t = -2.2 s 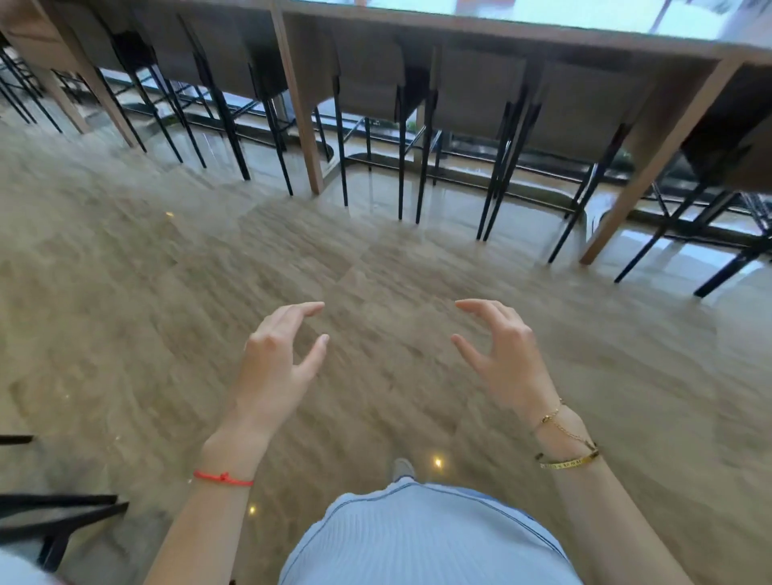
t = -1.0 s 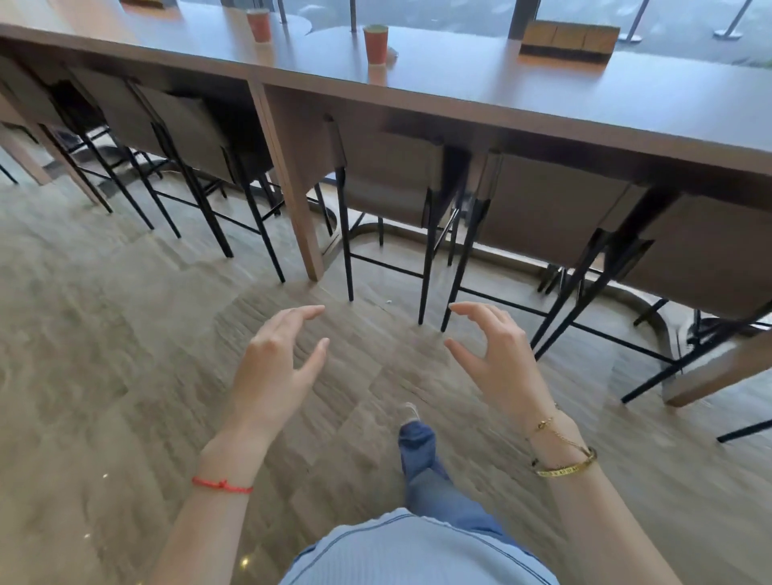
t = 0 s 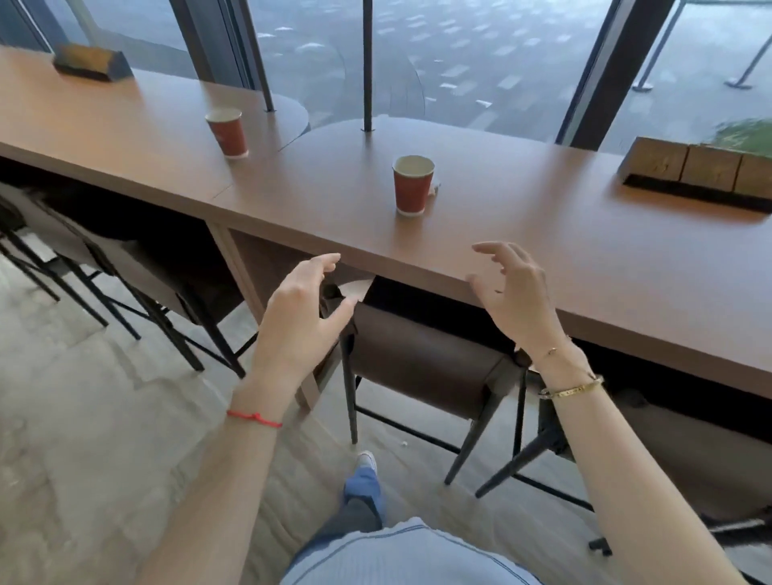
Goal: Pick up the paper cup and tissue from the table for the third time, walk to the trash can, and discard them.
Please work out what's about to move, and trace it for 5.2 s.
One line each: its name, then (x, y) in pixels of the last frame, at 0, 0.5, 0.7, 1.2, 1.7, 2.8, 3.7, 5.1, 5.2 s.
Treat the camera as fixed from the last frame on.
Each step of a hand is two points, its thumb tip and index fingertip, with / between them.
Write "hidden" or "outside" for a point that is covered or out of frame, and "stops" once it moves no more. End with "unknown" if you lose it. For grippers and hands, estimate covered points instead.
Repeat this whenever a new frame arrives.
red paper cup: (413, 185) (413, 185) (413, 183) (378, 205) (283, 531) hidden hidden hidden hidden
small crumpled white tissue: (434, 188) (433, 196) (432, 199) (430, 209) (382, 397) hidden hidden hidden hidden
left hand: (354, 297)/(339, 254) (412, 199)/(385, 161) (418, 201)/(398, 170) (395, 228)/(365, 193) (340, 534)/(265, 557) unknown
right hand: (470, 276)/(474, 250) (436, 193)/(434, 173) (431, 195)/(425, 182) (435, 210)/(443, 213) (394, 400)/(393, 390) unknown

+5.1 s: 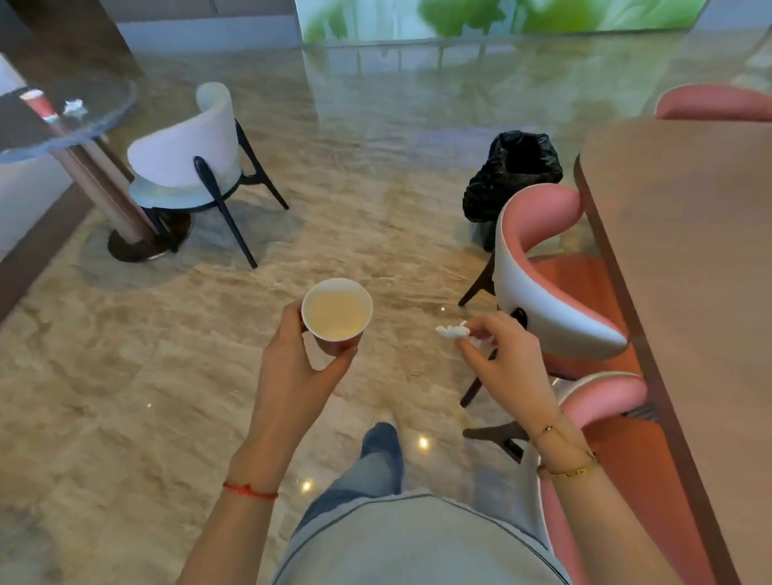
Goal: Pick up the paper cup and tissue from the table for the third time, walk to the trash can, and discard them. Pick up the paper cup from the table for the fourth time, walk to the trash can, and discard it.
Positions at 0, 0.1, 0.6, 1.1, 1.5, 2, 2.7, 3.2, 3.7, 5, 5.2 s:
red paper cup: (337, 316) (353, 248) (421, 97) (470, 30) (501, 30) (537, 61) hidden hidden hidden hidden hidden
small crumpled white tissue: (452, 330) (448, 268) (477, 137) (509, 61) (529, 57) (538, 83) hidden hidden hidden hidden hidden
left hand: (358, 347)/(321, 306) (370, 274)/(341, 235) (428, 114)/(415, 88) (473, 46)/(467, 23) (501, 41)/(500, 22) (531, 66)/(536, 58) (543, 37)/(551, 32) (527, 29)/(539, 24) (511, 52)/(526, 49) (436, 411)/(448, 453) (446, 584)/outside
right hand: (459, 341)/(463, 336) (453, 276)/(457, 272) (481, 141)/(484, 139) (510, 66)/(514, 63) (530, 60)/(532, 59) (545, 78)/(551, 82) (578, 44)/(589, 43) (543, 50)/(556, 49) (472, 85)/(485, 85) (262, 417)/(244, 448) (233, 573)/outside

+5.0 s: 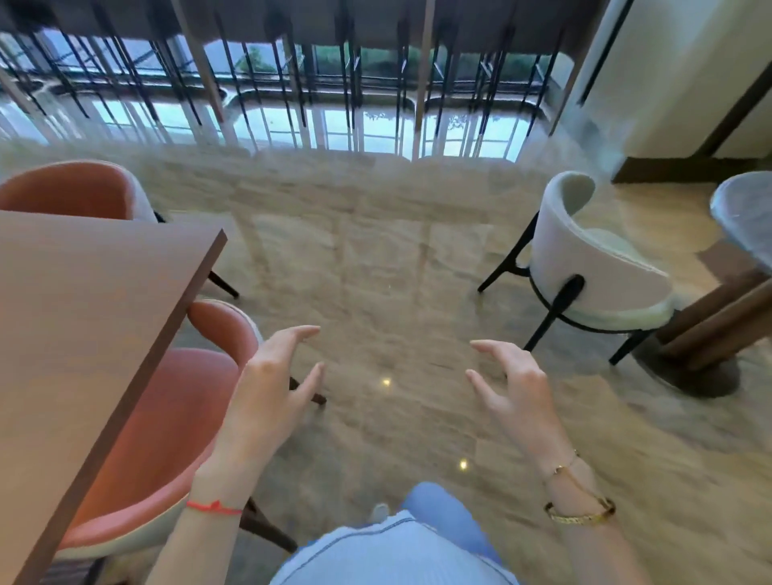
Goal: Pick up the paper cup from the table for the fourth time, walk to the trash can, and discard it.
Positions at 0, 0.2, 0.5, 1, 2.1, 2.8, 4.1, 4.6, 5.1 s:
left hand: (320, 369)/(317, 330) (331, 287)/(328, 256) (334, 195)/(330, 174) (298, 119)/(292, 105) (225, 19)/(221, 9) outside outside outside outside
right hand: (469, 376)/(471, 348) (451, 298)/(453, 278) (423, 199)/(424, 185) (360, 112)/(358, 102) (266, 17)/(265, 12) outside outside outside outside

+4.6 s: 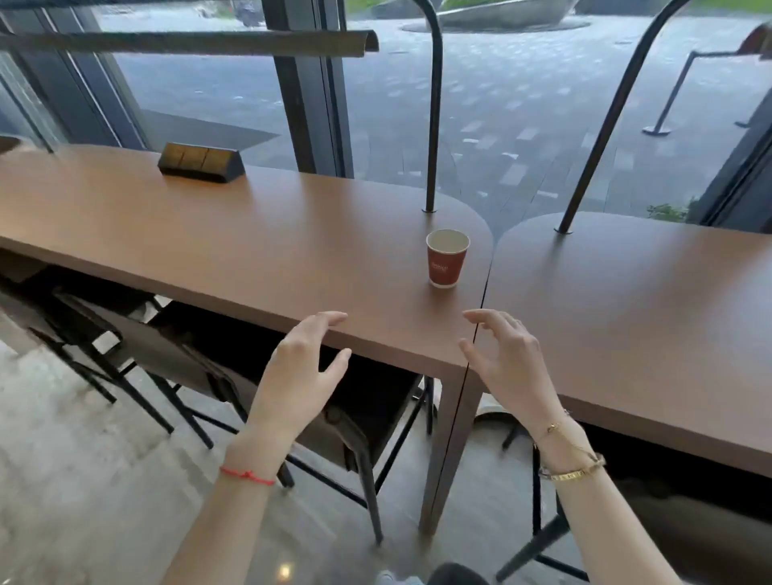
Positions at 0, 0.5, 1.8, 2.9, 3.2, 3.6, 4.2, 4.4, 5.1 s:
red paper cup: (446, 258) (446, 256) outside hidden hidden hidden hidden hidden hidden
left hand: (349, 352)/(347, 316) (368, 305)/(366, 279) (480, 516)/(510, 491) unknown
right hand: (461, 343)/(464, 317) (431, 268)/(468, 230) outside unknown

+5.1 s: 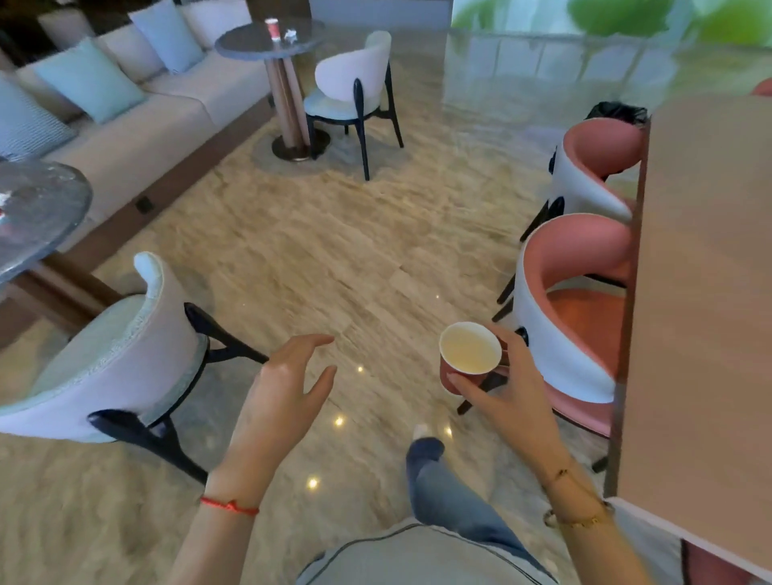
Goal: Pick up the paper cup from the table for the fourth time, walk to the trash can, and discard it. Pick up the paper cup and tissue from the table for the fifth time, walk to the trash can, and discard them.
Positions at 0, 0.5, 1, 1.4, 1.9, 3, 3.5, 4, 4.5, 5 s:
red paper cup: (468, 356) (481, 156) (503, 88) (536, 45) (582, 22) (627, 48) hidden hidden hidden hidden
left hand: (334, 370)/(333, 338) (392, 167)/(391, 152) (442, 88)/(443, 79) (485, 40)/(489, 33) (543, 13)/(546, 7) outside outside (509, 1)/outside (431, 9)/(423, 5) (353, 4)/(344, 0)
right hand: (450, 377)/(482, 327) (470, 167)/(492, 139) (491, 95)/(511, 79) (526, 49)/(547, 37) (572, 25)/(593, 15) (634, 42)/(652, 42) outside outside (448, 0)/outside (369, 1)/outside

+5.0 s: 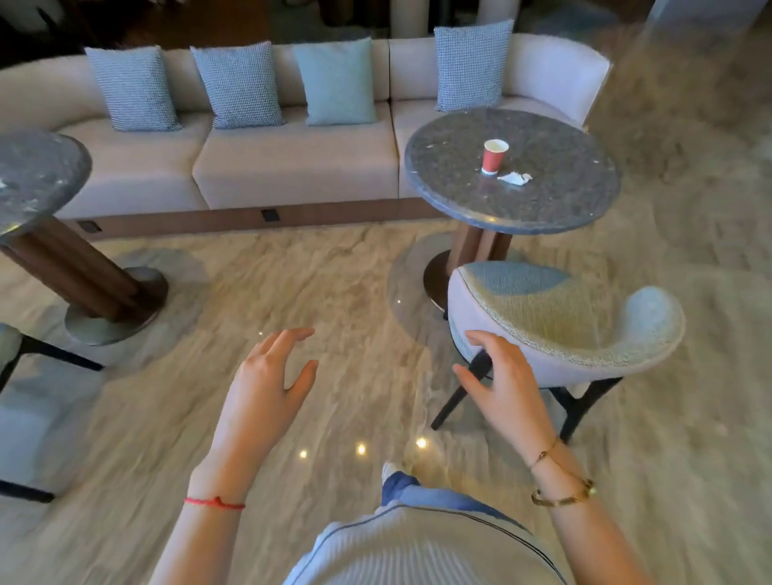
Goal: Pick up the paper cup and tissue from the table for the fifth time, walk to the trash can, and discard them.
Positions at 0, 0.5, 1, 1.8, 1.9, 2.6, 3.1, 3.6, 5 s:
red paper cup: (493, 157) (493, 157) (493, 157) (494, 160) (495, 161) (476, 149) (482, 186) (516, 355) hidden
crumpled white tissue: (515, 179) (515, 179) (515, 179) (511, 180) (510, 181) (501, 175) (440, 241) (411, 431) hidden
left hand: (315, 366)/(311, 335) (346, 191)/(345, 172) (427, 122)/(433, 101) (496, 153)/(499, 134) (497, 153)/(502, 138) (468, 142)/(489, 122) (462, 175)/(501, 160) (481, 335)/(546, 341) unknown
right hand: (455, 367)/(465, 337) (447, 205)/(454, 195) (491, 160)/(503, 155) (514, 178)/(522, 175) (517, 180)/(520, 178) (500, 176)/(505, 174) (443, 233)/(450, 235) (410, 420)/(416, 425) unknown

